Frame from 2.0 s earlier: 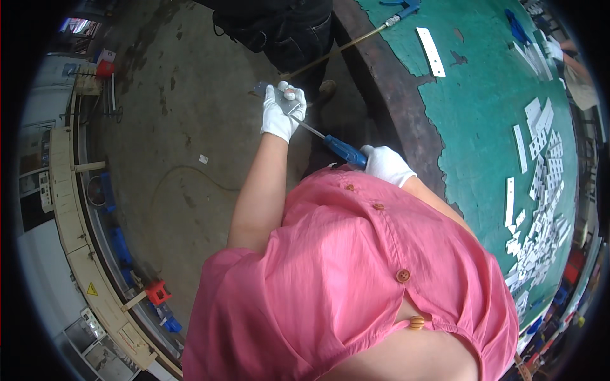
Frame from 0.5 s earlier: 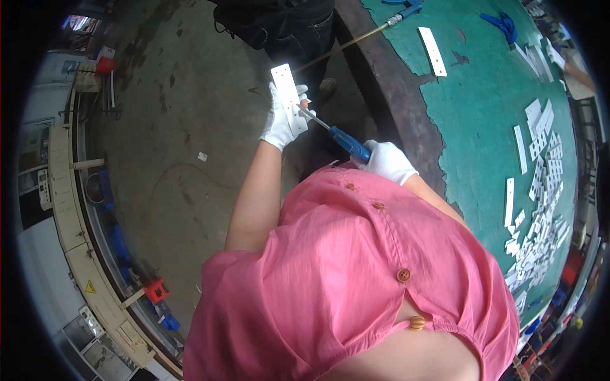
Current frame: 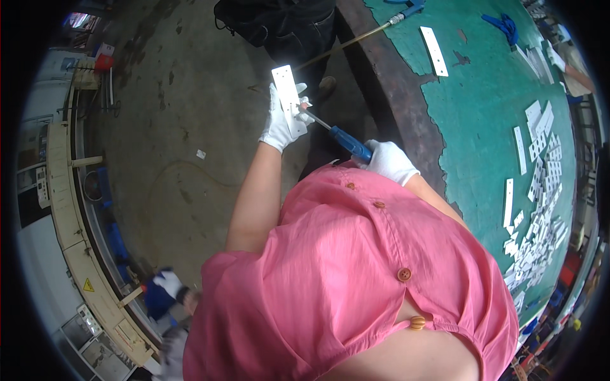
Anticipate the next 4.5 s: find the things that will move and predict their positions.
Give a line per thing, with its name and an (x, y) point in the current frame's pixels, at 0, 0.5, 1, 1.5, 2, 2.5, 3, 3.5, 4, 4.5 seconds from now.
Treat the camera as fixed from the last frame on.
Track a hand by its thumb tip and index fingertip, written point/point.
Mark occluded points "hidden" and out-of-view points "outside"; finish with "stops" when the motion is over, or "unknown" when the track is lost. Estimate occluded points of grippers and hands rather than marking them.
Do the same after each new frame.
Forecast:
left hand: (268, 85)/(301, 88) (272, 83)/(306, 86) (273, 84)/(305, 88) (274, 86)/(306, 92) (290, 94)/(302, 94) (289, 86)/(297, 94) (296, 82)/(302, 97) (279, 76)/(294, 79) (293, 97)/(296, 95) (284, 83)/(287, 92)

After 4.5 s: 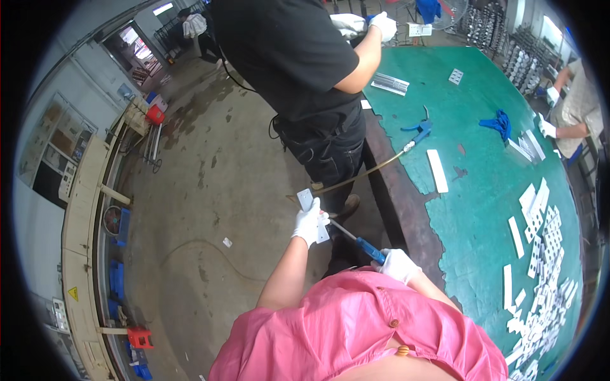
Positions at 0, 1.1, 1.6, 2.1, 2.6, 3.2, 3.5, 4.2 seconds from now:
silver metal plate with holes: (314, 216) (317, 215) (329, 215) (387, 211) (414, 208) (432, 201) (440, 210) (448, 219)
blue-handled deburring scraper: (367, 248) (367, 248) (377, 256) (410, 277) (427, 280) (429, 273) (439, 284) (456, 297)
left hand: (317, 199)/(318, 207) (319, 194)/(326, 196) (334, 193)/(341, 196) (402, 193)/(403, 200) (433, 191)/(431, 203) (450, 186)/(450, 201) (460, 202)/(459, 214) (461, 223)/(460, 221)
right hand: (370, 267)/(376, 264) (368, 265)/(377, 265) (379, 271)/(386, 271) (405, 294)/(406, 294) (415, 292)/(415, 296) (421, 284)/(420, 289) (427, 292)/(423, 302) (447, 311)/(446, 316)

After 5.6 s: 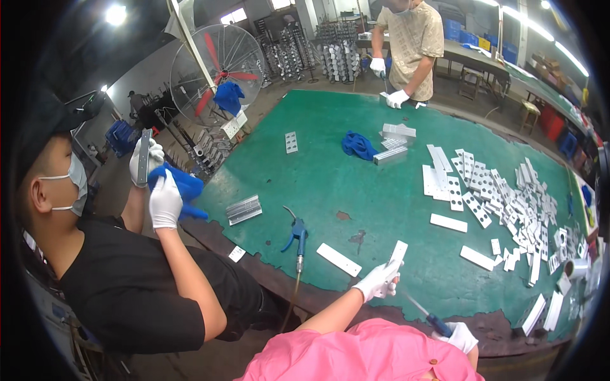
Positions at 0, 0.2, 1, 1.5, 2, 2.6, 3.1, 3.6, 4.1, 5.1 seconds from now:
silver metal plate with holes: (391, 267) (387, 269) (379, 279) (375, 284) (368, 260) (340, 229) (346, 247) (342, 253) (342, 265) (333, 295)
blue-handled deburring scraper: (436, 322) (429, 330) (431, 329) (430, 329) (432, 315) (420, 318) (415, 312) (406, 316) (385, 313) (394, 307)
left hand: (397, 262)/(400, 266) (392, 264)/(396, 267) (391, 267)/(394, 267) (383, 250)/(392, 264) (358, 218)/(382, 231) (356, 225)/(353, 224) (323, 211)/(335, 218) (324, 211)/(344, 223) (337, 221)/(344, 239) (333, 254)/(335, 266)
right hand: (433, 336)/(438, 337) (432, 336)/(435, 338) (429, 341)/(432, 337) (427, 343)/(431, 341) (428, 330)/(433, 326) (414, 333)/(424, 320) (410, 329)/(419, 320) (404, 332)/(412, 321) (388, 327)/(396, 318) (396, 323)/(404, 316)

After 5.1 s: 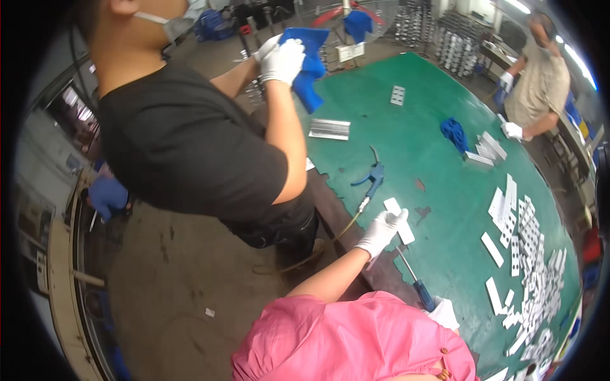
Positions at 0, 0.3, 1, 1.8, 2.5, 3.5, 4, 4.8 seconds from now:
silver metal plate with holes: (381, 248) (375, 256) (338, 305) (339, 304) (333, 308) (323, 301) (327, 295) (328, 272)
blue-handled deburring scraper: (422, 291) (425, 295) (403, 320) (414, 313) (398, 325) (390, 310) (387, 318) (385, 297)
left hand: (407, 210)/(398, 222) (400, 223)/(388, 233) (348, 266)/(344, 281) (351, 267)/(346, 282) (338, 269)/(338, 288) (326, 262)/(327, 278) (323, 259)/(332, 274) (326, 230)/(329, 248)
right hand: (417, 307)/(423, 305) (418, 311)/(424, 309) (408, 328)/(415, 324) (415, 330)/(420, 331) (402, 339)/(409, 336) (394, 320)/(404, 319) (397, 326)/(406, 326) (384, 314)/(398, 310)

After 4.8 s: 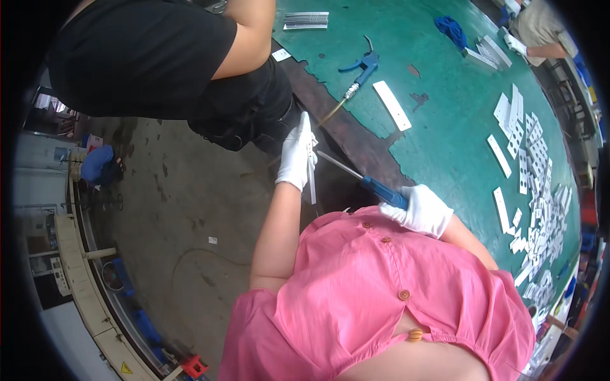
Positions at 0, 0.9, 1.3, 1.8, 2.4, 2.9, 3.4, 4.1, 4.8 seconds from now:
silver metal plate with holes: (311, 164) (301, 162) (299, 162) (297, 167) (288, 168) (285, 172) (273, 194) (269, 238) (270, 236)
blue-handled deburring scraper: (378, 190) (369, 190) (378, 185) (369, 196) (359, 216) (357, 216) (349, 224) (336, 240) (338, 240)
left hand: (302, 115)/(308, 136) (294, 112)/(302, 133) (292, 111)/(305, 131) (290, 109)/(305, 128) (273, 113)/(288, 123) (266, 114)/(285, 124) (247, 144)/(267, 152) (235, 205)/(253, 204) (239, 201)/(255, 199)
right hand: (379, 209)/(395, 207) (371, 209)/(396, 207) (373, 214)/(396, 210) (374, 219)/(398, 214) (364, 244)/(388, 223) (364, 246)/(385, 223) (351, 250)/(373, 227) (336, 262)/(358, 240) (339, 263)/(359, 239)

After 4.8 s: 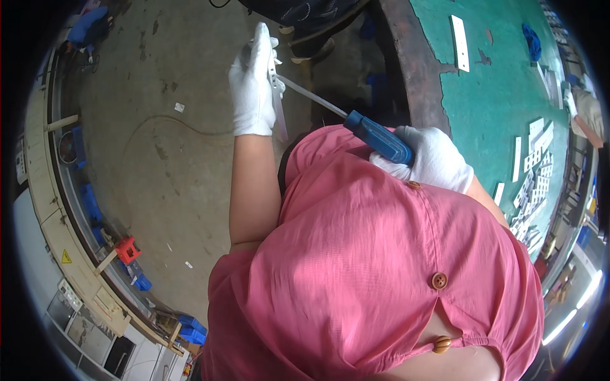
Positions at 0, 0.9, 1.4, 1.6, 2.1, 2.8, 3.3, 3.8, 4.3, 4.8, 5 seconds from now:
left hand: (259, 29)/(275, 42) (253, 42)/(270, 37) (244, 32)/(269, 55) (249, 23)/(272, 52) (256, 18)/(272, 47) (263, 25)/(277, 50) (265, 27)/(276, 52) (266, 27)/(279, 51) (266, 28)/(279, 53) stops

